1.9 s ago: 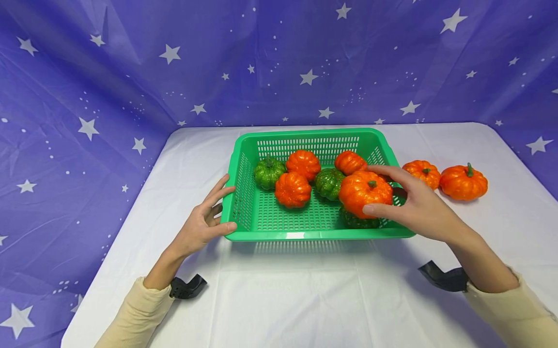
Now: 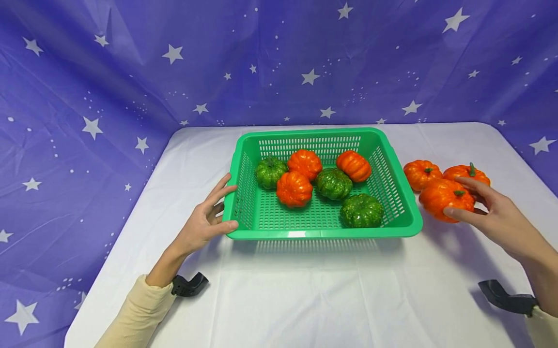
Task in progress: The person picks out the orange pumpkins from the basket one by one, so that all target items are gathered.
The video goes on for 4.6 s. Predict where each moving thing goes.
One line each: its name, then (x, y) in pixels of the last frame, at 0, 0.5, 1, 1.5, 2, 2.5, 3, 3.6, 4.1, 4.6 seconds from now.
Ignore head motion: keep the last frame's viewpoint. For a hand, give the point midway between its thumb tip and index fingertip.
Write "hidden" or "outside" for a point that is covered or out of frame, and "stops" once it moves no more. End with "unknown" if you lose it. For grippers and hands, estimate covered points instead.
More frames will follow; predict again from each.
right hand: (452, 194) (448, 199) (447, 202) (446, 201) (448, 199) (447, 199) (448, 197) (439, 192) (405, 187) (358, 183)

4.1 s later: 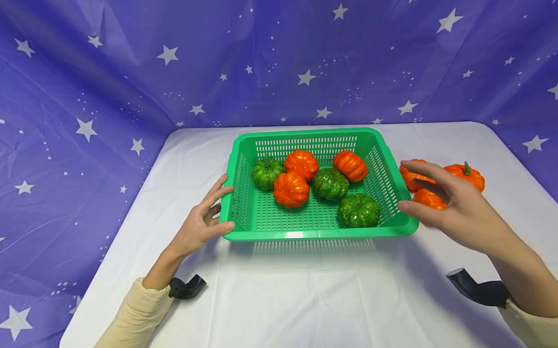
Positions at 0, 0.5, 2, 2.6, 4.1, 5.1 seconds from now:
orange pumpkin with curved stem: (291, 189) (291, 189) (290, 194) (292, 197) (288, 200) (290, 202)
right hand: (401, 187) (354, 183) (292, 188) (291, 193) (289, 198) (287, 197)

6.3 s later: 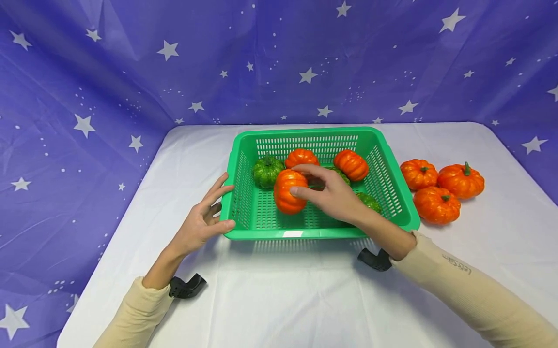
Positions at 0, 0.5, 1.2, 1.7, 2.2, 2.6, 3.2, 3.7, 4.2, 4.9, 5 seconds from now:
orange pumpkin with curved stem: (291, 191) (296, 190) (306, 203) (306, 204) (311, 199) (319, 195) (329, 189) (337, 188) (348, 190) (378, 190) (384, 192)
right hand: (290, 181) (298, 177) (306, 187) (306, 191) (310, 188) (318, 185) (329, 182) (338, 184) (349, 186) (379, 190) (385, 191)

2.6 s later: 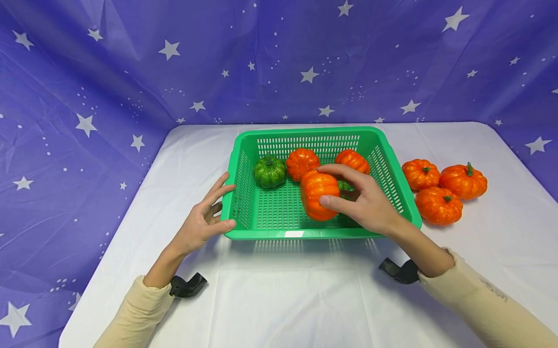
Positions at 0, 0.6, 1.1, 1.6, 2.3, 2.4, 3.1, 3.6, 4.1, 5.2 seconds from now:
orange pumpkin with curved stem: (320, 195) (331, 189) (339, 189) (350, 191) (382, 192) (388, 193) (469, 190) (490, 196) (493, 205) (488, 211)
right hand: (319, 185) (329, 182) (339, 184) (350, 186) (380, 190) (386, 191) (471, 190) (497, 190) (498, 201) (491, 206)

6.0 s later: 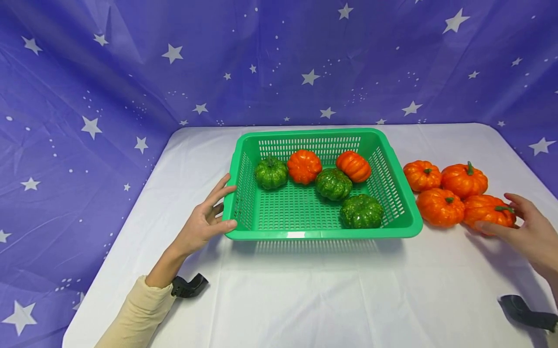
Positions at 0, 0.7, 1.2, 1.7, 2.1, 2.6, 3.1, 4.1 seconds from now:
orange pumpkin with long stem: (354, 166) (354, 166) (354, 166) (354, 166) (354, 166) (352, 170) (350, 176) (350, 178)
right hand: (495, 207) (473, 170) (396, 158) (367, 155) (351, 153) (346, 159) (345, 172) (342, 176)

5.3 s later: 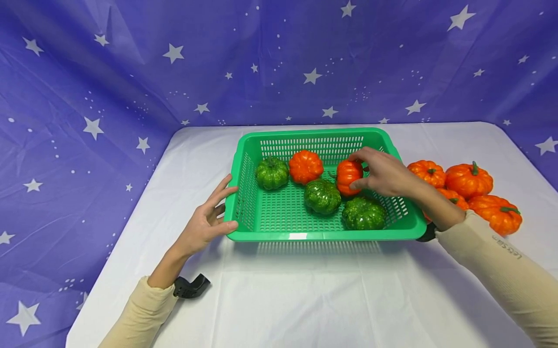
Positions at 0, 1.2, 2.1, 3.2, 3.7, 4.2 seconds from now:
orange pumpkin with long stem: (350, 178) (361, 168) (385, 171) (455, 211) (473, 242) (467, 248)
right hand: (348, 175) (362, 163) (386, 172) (463, 216) (478, 243) (474, 249)

